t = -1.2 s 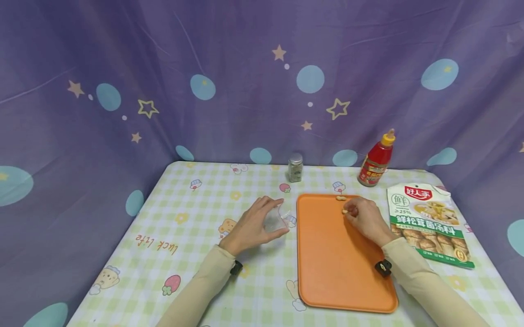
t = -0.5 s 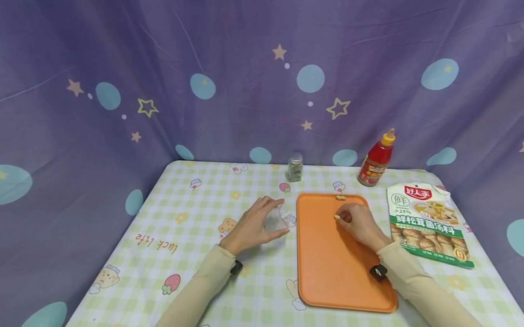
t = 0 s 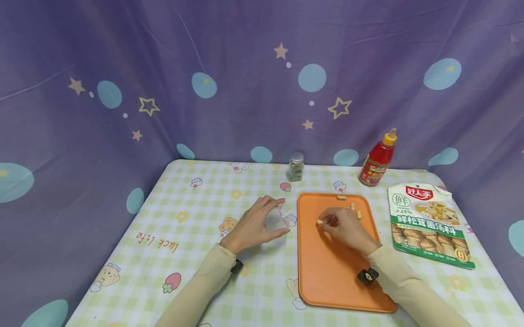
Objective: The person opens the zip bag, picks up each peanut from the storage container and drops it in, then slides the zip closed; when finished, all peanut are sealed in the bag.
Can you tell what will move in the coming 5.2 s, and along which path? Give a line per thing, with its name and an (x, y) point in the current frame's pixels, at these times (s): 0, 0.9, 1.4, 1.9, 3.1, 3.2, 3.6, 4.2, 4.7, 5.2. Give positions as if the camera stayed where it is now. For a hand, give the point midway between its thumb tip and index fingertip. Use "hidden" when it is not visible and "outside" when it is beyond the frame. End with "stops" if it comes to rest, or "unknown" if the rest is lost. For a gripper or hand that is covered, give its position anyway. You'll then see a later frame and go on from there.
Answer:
peanut in shell: (320, 222) (285, 215) hidden hidden hidden hidden hidden hidden hidden hidden
peanut in shell: (359, 214) (359, 214) (359, 214) (359, 214) hidden hidden (357, 214) (348, 219) (331, 217) (313, 212)
right hand: (313, 223) (278, 216) (279, 215) (296, 214) (349, 208) (350, 209) (350, 215) (341, 220) (324, 217) (305, 214)

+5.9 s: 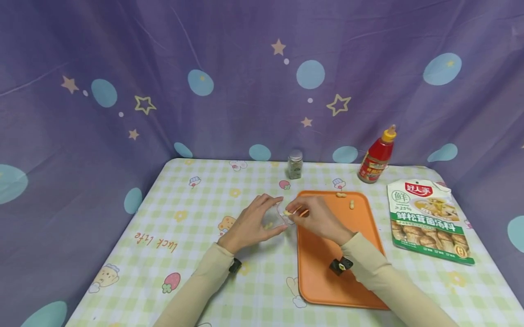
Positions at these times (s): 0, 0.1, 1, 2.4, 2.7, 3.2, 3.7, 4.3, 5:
peanut in shell: (351, 204) (351, 204) (351, 204) (352, 204) (350, 206) (338, 208) (322, 210) (297, 211) (281, 211)
right hand: (282, 215) (280, 215) (294, 207) (345, 204) (343, 206) (332, 209) (315, 212) (290, 212) (275, 213)

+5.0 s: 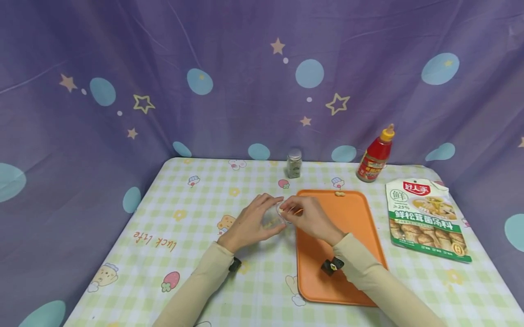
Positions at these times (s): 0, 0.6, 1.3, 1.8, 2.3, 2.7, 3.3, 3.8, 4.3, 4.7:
peanut in shell: (340, 193) (340, 193) hidden hidden (338, 194) (338, 195) (337, 197) (321, 204) (297, 209) (286, 208)
right hand: (275, 212) (276, 210) (309, 202) (326, 195) (333, 193) (333, 196) (330, 197) (314, 206) (290, 211) (278, 211)

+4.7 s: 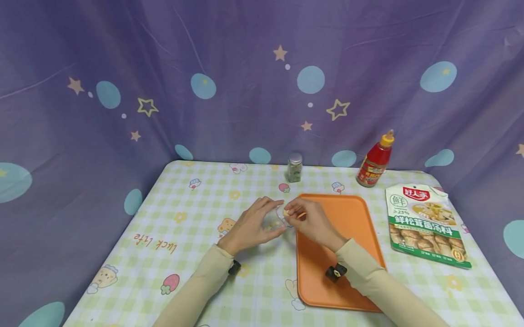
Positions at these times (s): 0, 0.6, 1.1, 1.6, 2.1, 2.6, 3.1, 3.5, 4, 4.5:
clear zip bag: (273, 220) (272, 220) (273, 219) (274, 219) (276, 220) (277, 223) (278, 229) (275, 236) (271, 234) (270, 232)
left hand: (279, 215) (279, 215) (279, 214) (279, 214) (281, 217) (279, 200) (277, 203) (269, 209) (262, 206) (262, 205)
right hand: (279, 215) (275, 216) (285, 212) (282, 209) (279, 214) (282, 213) (285, 209) (278, 212) (270, 210) (263, 207)

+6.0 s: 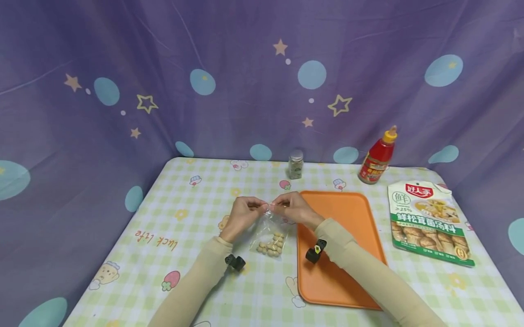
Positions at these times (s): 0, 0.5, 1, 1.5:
right hand: (264, 208) (269, 208) (279, 210) (285, 212)

